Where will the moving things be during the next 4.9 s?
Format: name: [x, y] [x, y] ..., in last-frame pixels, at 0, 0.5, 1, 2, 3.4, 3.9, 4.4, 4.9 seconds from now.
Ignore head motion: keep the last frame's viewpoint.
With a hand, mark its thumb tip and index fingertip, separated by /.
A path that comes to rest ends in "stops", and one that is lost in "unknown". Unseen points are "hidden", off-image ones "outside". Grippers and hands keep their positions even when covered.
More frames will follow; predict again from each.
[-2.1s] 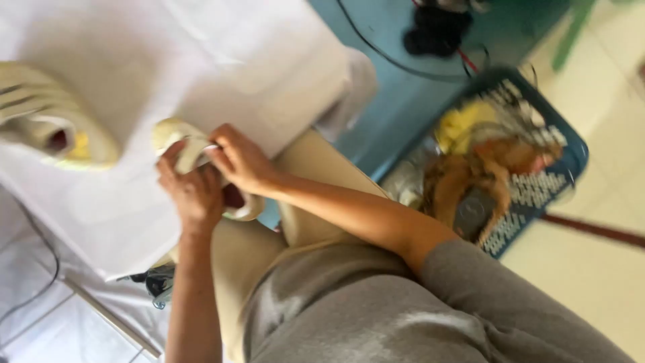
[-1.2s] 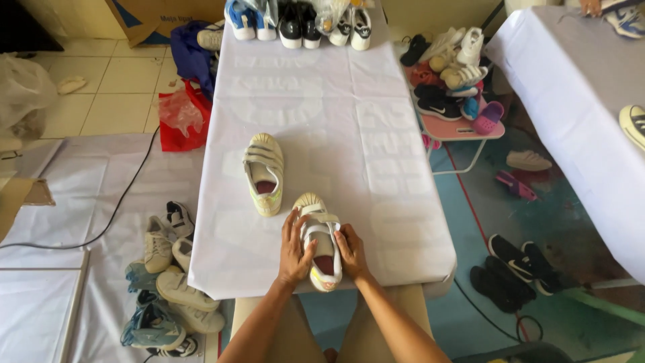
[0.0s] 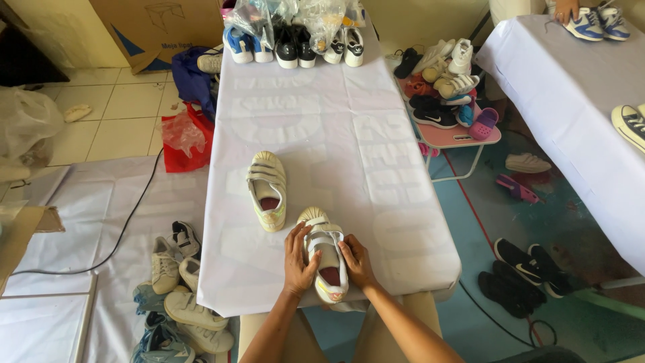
cream sneaker with velcro straps: [326, 255] [325, 255] [323, 255] [325, 255] [331, 238] [329, 239] stops
left hand: [320, 253]/[311, 227] [321, 253]/[311, 228] [320, 255]/[310, 228] [322, 254]/[314, 226] [345, 245]/[344, 230] [346, 241]/[348, 236] [346, 241]/[348, 236] [344, 248]/[346, 231]

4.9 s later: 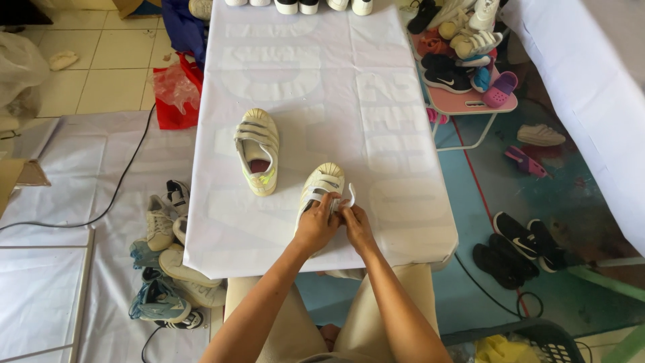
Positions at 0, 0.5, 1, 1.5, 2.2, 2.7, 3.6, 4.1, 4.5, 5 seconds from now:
cream sneaker with velcro straps: [319, 204] [317, 203] [315, 204] [316, 204] [314, 204] [314, 206] [310, 217] stops
left hand: [336, 216]/[339, 198] [333, 214]/[338, 197] [333, 213]/[336, 197] [335, 211]/[337, 199] [331, 213]/[335, 198] [332, 229]/[334, 200] [299, 233]/[304, 206] [324, 208]/[321, 210] [323, 209]/[320, 207] [319, 211]/[320, 206]
right hand: [343, 206]/[336, 217] [340, 208]/[335, 219] [340, 205]/[336, 217] [336, 203]/[335, 217] [336, 203]/[335, 207] [340, 199]/[338, 206] [326, 210]/[333, 209] stops

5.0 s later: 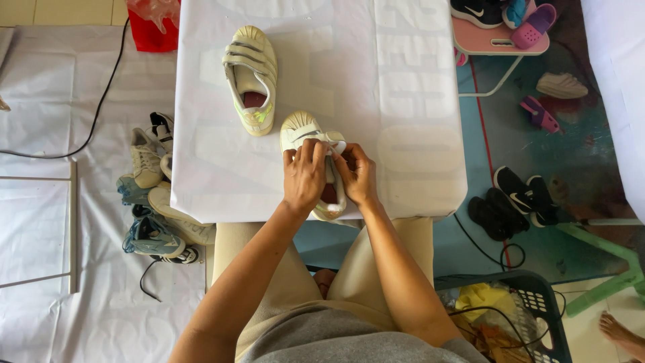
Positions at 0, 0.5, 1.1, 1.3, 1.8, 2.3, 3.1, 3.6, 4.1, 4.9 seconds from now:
right hand: [335, 154]/[338, 150] [335, 154]/[337, 153] [354, 146]/[345, 149] [344, 144]/[338, 150] [333, 153]/[335, 152] [334, 152]/[339, 160] [352, 145]/[343, 143] [340, 148]/[339, 157] stops

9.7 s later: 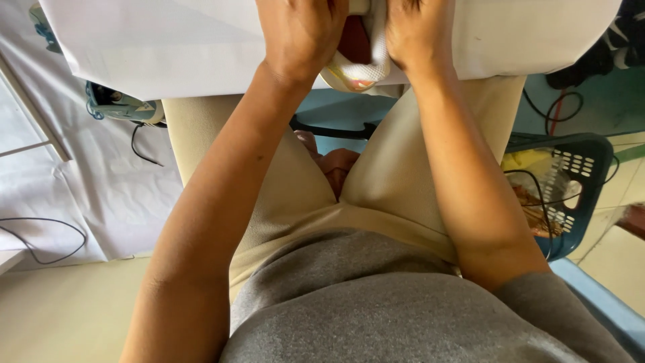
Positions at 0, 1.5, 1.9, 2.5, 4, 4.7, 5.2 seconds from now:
cream sneaker with velcro straps: hidden hidden outside outside [320, 35] stops

